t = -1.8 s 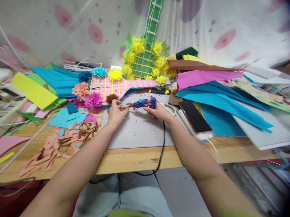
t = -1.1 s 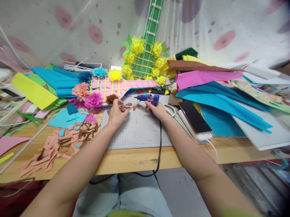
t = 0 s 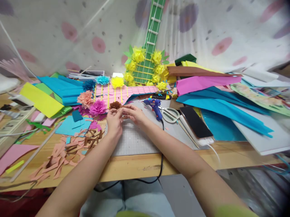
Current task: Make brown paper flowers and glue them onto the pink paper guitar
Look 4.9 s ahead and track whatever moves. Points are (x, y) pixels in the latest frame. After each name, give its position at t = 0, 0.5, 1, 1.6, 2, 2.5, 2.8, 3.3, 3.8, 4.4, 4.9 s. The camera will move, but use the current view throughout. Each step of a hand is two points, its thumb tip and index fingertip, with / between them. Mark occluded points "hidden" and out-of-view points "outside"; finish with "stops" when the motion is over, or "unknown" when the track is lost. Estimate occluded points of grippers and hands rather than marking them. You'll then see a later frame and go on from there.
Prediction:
small brown paper petal: (121, 110) (121, 109) (129, 104) (126, 107) (121, 106) (120, 106) (120, 106) (119, 106) (119, 105) hidden hidden
left hand: (124, 108)/(115, 110) (122, 106)/(114, 111) (115, 104)/(107, 97) (118, 104)/(112, 93) (117, 104)/(111, 93) (117, 104)/(110, 94) (117, 104)/(110, 94) (116, 104)/(110, 95) (116, 104)/(110, 95) (114, 104)/(108, 95) (126, 110)/(126, 102)
right hand: (122, 108)/(124, 107) (120, 106)/(124, 109) (130, 105)/(131, 104) (128, 106)/(129, 102) (123, 105)/(125, 100) (122, 105)/(123, 101) (121, 105)/(123, 101) (122, 105)/(123, 101) (121, 107)/(119, 101) (124, 101)/(127, 95) (166, 95)/(163, 95)

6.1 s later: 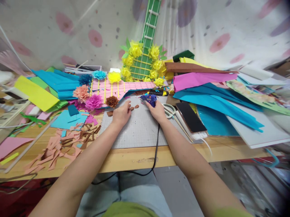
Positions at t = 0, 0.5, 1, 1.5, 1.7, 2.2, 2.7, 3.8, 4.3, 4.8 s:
right hand: (146, 102)/(149, 102) (150, 99)/(157, 93) (133, 114)/(132, 109) (133, 115)/(133, 110) (132, 115)/(132, 111) (134, 114)/(134, 110) (135, 113)/(134, 109) (135, 111)/(134, 105) (133, 113)/(133, 106) (133, 109)/(138, 104)

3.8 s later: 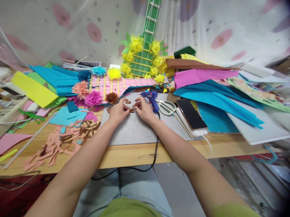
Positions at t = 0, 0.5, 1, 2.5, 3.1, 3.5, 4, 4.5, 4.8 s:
blue hot glue gun: (151, 96) (151, 96) (151, 96) (150, 96) (146, 101) stops
left hand: (129, 110)/(129, 101) (129, 110)/(127, 100) (129, 110)/(127, 100) (129, 107)/(121, 101) stops
right hand: (135, 108)/(134, 102) (133, 110)/(133, 103) (133, 106)/(138, 100) (145, 101)/(150, 101) (143, 108)/(147, 109) stops

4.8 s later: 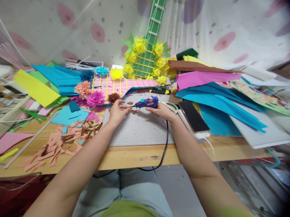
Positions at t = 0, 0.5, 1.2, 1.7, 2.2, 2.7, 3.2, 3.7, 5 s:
blue hot glue gun: (148, 103) (150, 100) (151, 98) (147, 97) stops
small brown paper petal: (130, 107) (130, 108) (94, 89) (102, 101) (108, 103) (110, 105) stops
left hand: (131, 108)/(125, 103) (132, 109)/(126, 104) (93, 91)/(81, 89) (104, 101)/(94, 98) (109, 104)/(100, 101) (111, 106)/(104, 101) (112, 106)/(104, 101) (111, 105)/(101, 100) (107, 102)/(101, 101)
right hand: (145, 108)/(149, 111) (146, 105)/(151, 110) (147, 101)/(151, 101) (135, 100)/(140, 89) (112, 101)/(113, 87) (113, 100)/(116, 88) (113, 100)/(115, 89) stops

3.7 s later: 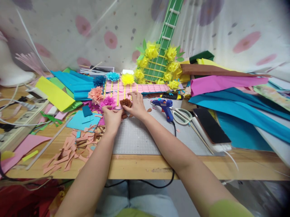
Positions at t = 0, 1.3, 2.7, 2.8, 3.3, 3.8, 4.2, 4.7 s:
blue hot glue gun: (164, 105) (164, 105) (164, 105) (164, 105) (164, 105) (167, 106) (165, 105) (171, 102)
left hand: (122, 110)/(112, 105) (118, 108)/(112, 106) (115, 108)/(107, 102) (111, 107)/(103, 101) (138, 118)/(142, 110) (143, 120)/(148, 113) (144, 118)/(146, 113) (141, 116)/(139, 111)
right hand: (124, 106)/(127, 95) (124, 106)/(127, 96) (128, 97)/(131, 91) (133, 93)/(135, 88) (179, 93)/(174, 96) (166, 103)/(164, 103) (157, 110)/(162, 106) (164, 107)/(163, 109)

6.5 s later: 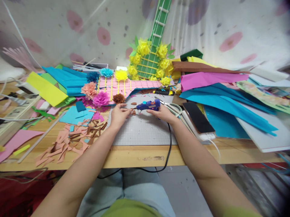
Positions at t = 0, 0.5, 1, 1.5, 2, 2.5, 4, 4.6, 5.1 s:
blue hot glue gun: (150, 105) (154, 102) (156, 99) stops
small brown paper petal: (134, 112) (134, 112) (107, 97) (105, 97) (105, 95) (112, 98) (115, 98) hidden hidden
left hand: (133, 109)/(127, 106) (133, 109)/(129, 103) (108, 98)/(104, 91) (106, 98)/(96, 93) (105, 96)/(98, 90) (111, 100)/(109, 91) (115, 92)/(113, 93) (110, 83)/(108, 82) (132, 112)/(134, 107)
right hand: (146, 111)/(148, 111) (148, 106)/(150, 109) (151, 102)/(156, 102) (124, 101)/(129, 87) (114, 99)/(112, 88) (118, 100)/(117, 90) (118, 99)/(116, 91) (128, 89)/(127, 82) (163, 90)/(163, 92)

